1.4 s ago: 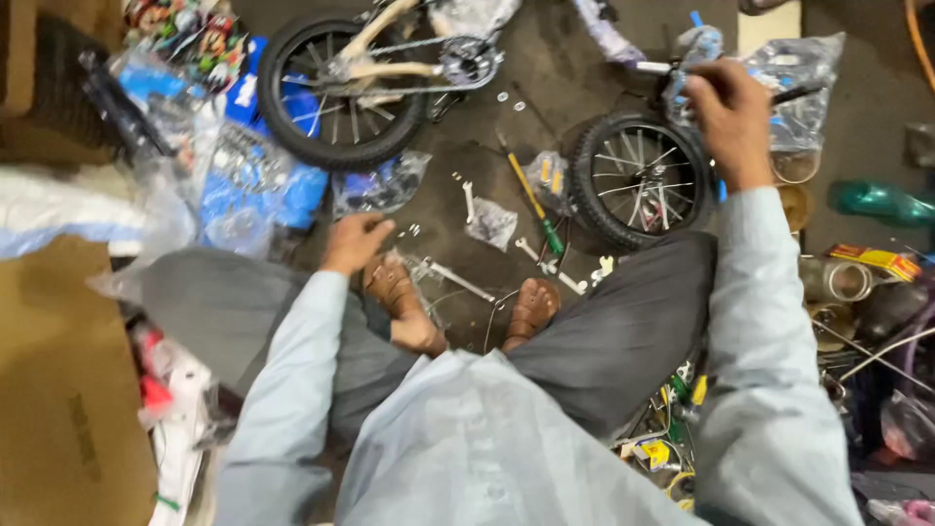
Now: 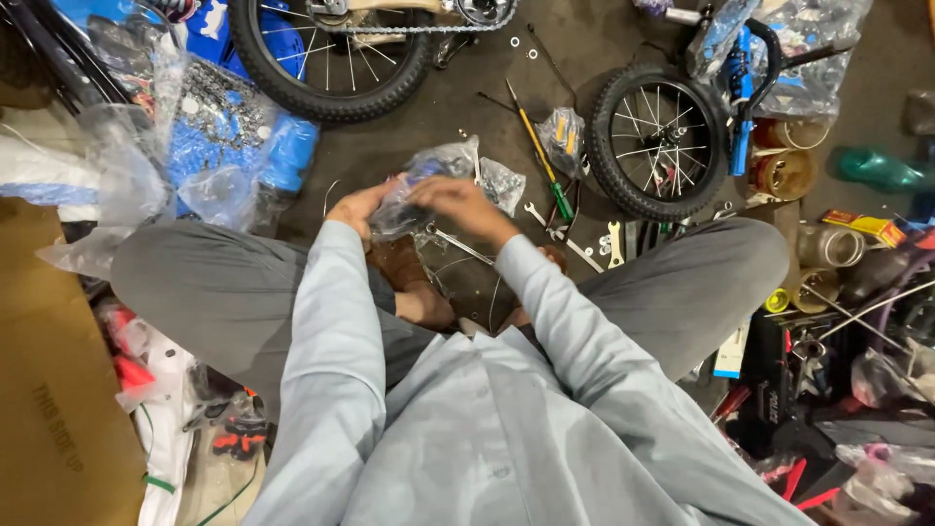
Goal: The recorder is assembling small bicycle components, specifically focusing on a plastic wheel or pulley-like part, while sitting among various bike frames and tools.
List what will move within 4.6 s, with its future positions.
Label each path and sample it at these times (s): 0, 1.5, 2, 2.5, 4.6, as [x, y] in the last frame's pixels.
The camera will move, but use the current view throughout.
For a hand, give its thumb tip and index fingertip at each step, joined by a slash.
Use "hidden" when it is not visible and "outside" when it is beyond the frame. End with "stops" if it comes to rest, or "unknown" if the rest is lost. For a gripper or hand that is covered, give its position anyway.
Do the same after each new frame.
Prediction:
clear plastic bag with red print: [424, 190] [464, 187] [488, 152] [550, 127] [452, 130]
blue and black training wheel: hidden [457, 193] [474, 152] [532, 124] [422, 137]
blue and black training wheel: hidden [489, 169] [520, 146] [591, 122] [485, 109]
small clear packet of hardware: [501, 186] [567, 212] hidden hidden [574, 217]
left hand: [396, 175]/[407, 190] [460, 206]/[446, 227] [432, 170]/[443, 151] [485, 111]/[496, 86] [401, 107]/[415, 98]
right hand: [426, 204]/[419, 205] [508, 177]/[530, 165] [552, 153]/[550, 156] [604, 124]/[575, 107] [473, 179]/[476, 167]

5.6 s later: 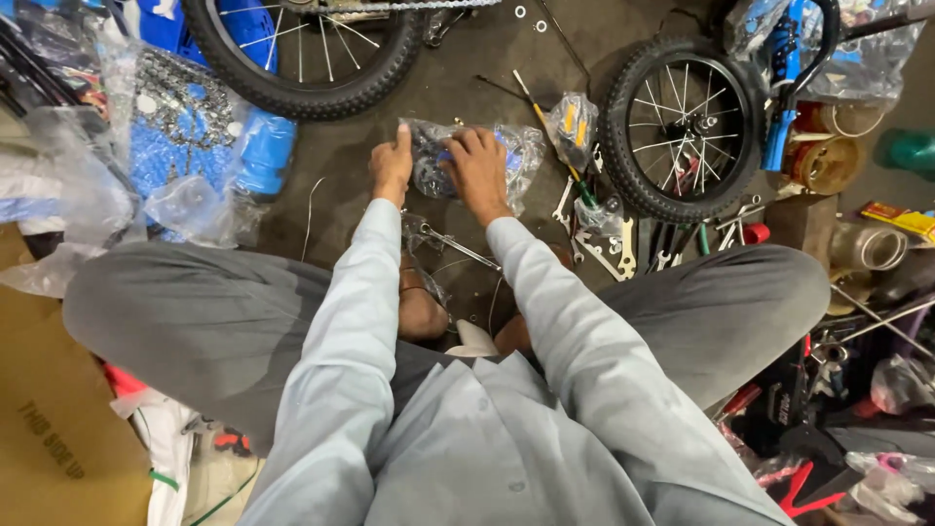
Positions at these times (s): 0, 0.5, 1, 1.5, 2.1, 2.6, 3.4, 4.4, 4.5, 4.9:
clear plastic bag with red print: [467, 161] [479, 171] [467, 171] [442, 169] [450, 167] [443, 156] [429, 192] [440, 201] [446, 209] [445, 214]
blue and black training wheel: [441, 167] [440, 170] [439, 174] [439, 177] [444, 163] [435, 165] [470, 150] [491, 137] stops
blue and black training wheel: [498, 153] [505, 162] [492, 161] [478, 163] [488, 166] [488, 166] [464, 227] [431, 171] [441, 166] [511, 168]
left hand: [406, 128]/[409, 153] [428, 152]/[416, 162] [411, 158]/[411, 156] [373, 141]/[371, 151] [387, 138]/[361, 141] [443, 193]/[441, 192] [387, 218]/[382, 199] [428, 165]/[399, 153] [426, 152]/[400, 146] [460, 198]/[444, 155]
right hand: [441, 166]/[442, 141] [441, 170]/[432, 158] [420, 175]/[413, 167] [458, 213]/[457, 204] [483, 204]/[481, 190] [446, 175]/[472, 158] [470, 184]/[479, 140] [483, 206]/[488, 197] [484, 194]/[489, 184] [520, 174]/[524, 160]

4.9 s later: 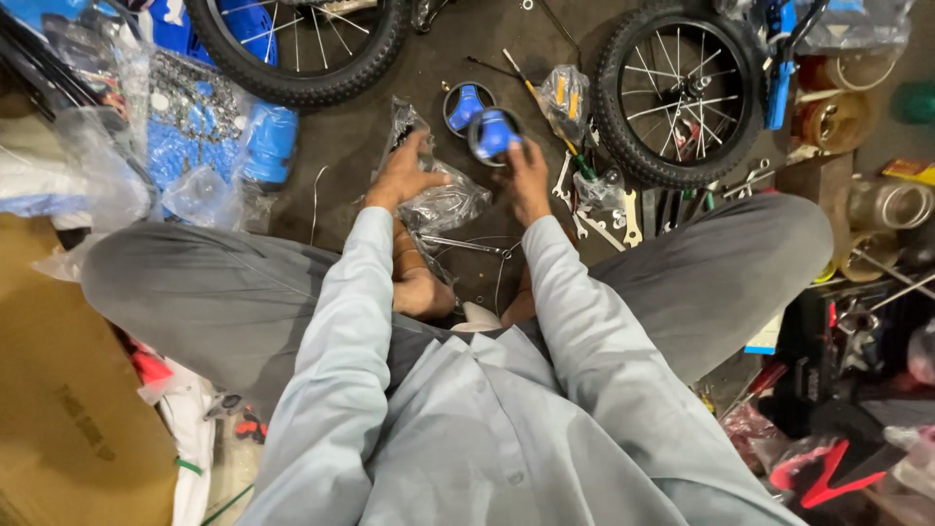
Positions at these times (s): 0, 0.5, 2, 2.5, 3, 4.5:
blue and black training wheel: [494, 136] [518, 140] stops
bent black metal bracket: hidden hidden [492, 127] [462, 170] stops
bent black metal bracket: hidden hidden hidden hidden [408, 181] [489, 185]
left hand: [448, 170]/[431, 130] [404, 148]/[382, 117] [421, 193]/[376, 136] [390, 176]/[387, 159] [396, 148]/[398, 159] [411, 179]/[407, 165]
right hand: [507, 146]/[512, 135] [470, 150]/[476, 145] [485, 120]/[501, 105] [426, 159]/[411, 148] [403, 202]/[413, 189] [440, 187]/[433, 173]

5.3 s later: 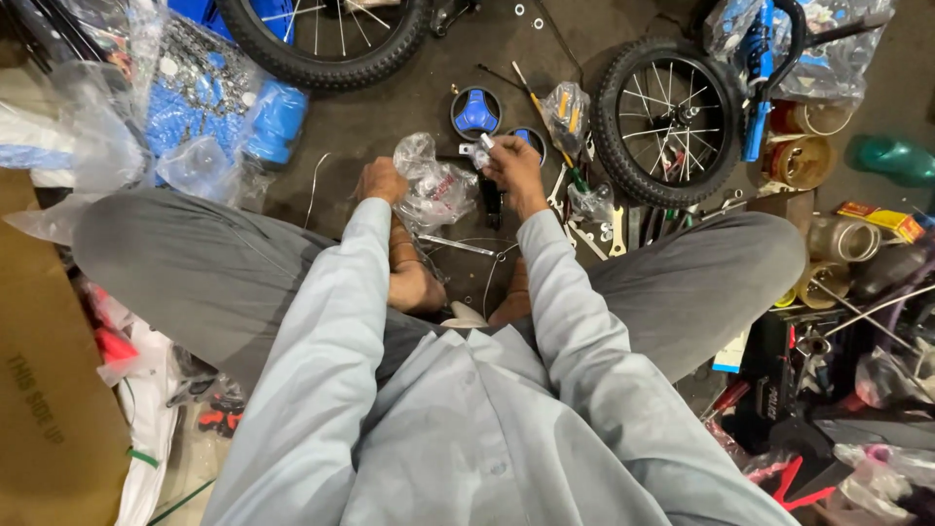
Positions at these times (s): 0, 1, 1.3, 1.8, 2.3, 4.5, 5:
clear plastic bag with red print: [432, 184] [422, 174] [428, 181] [412, 133] [399, 87] hidden hidden
small packet of bolts: hidden hidden [451, 169] [500, 157] [592, 89] [800, 244] hidden
left hand: [399, 178]/[396, 170] [412, 178]/[403, 169] [411, 175]/[401, 167] [397, 133]/[386, 125] [365, 66]/[366, 21] unknown
right hand: [491, 142]/[492, 139] [440, 184]/[432, 175] [451, 167]/[453, 164] [499, 151]/[504, 140] [608, 91]/[613, 72] [810, 249]/[821, 244] [824, 207]/[834, 202]

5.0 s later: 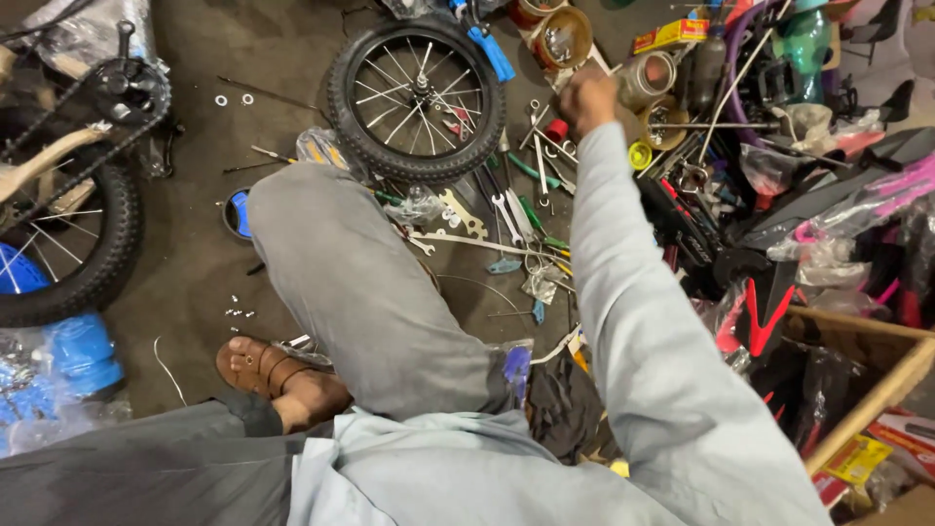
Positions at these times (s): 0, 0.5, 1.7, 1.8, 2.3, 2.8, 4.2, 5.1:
blue and black training wheel: [328, 205] [328, 205] [328, 205] [328, 205] [330, 200] [337, 199] [126, 249] [115, 254]
bent black metal bracket: [332, 254] [332, 254] [319, 273] [285, 290] stops
yellow screwdriver with green handle: [327, 169] [327, 169] [327, 169] [327, 169] [327, 169] [327, 169] [337, 175] [265, 256]
right hand: [574, 81]/[578, 72] [528, 69]/[540, 55] [330, 267]/[326, 254] [323, 283]/[317, 273] [338, 202]/[344, 180] [349, 200]/[351, 181] [356, 197]/[362, 178] [310, 265]/[264, 253]

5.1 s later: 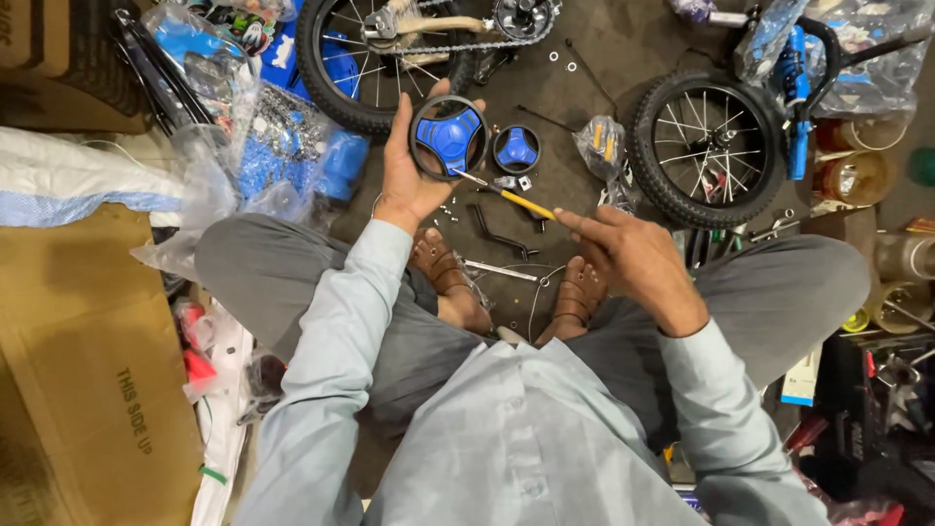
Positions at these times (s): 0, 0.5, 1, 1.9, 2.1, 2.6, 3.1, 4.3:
blue and black training wheel: [447, 137] [463, 153] [427, 136] [461, 148] [476, 161] [465, 164] [466, 167] [485, 227]
yellow screwdriver with green handle: [544, 212] [572, 208] [510, 237] [584, 204] [594, 217] [605, 212] [597, 219] [613, 151]
left hand: [399, 96]/[445, 80] [423, 106]/[467, 101] [374, 113]/[427, 107] [413, 107]/[460, 103] [435, 121]/[470, 120] [429, 110]/[485, 125] [408, 111]/[489, 133] [500, 182]/[507, 209]
right hand: [581, 244]/[559, 211] [601, 227]/[571, 201] [541, 282]/[519, 237] [596, 235]/[580, 197] [601, 243]/[581, 202] [618, 234]/[606, 211] [612, 240]/[604, 213] [620, 157]/[597, 153]

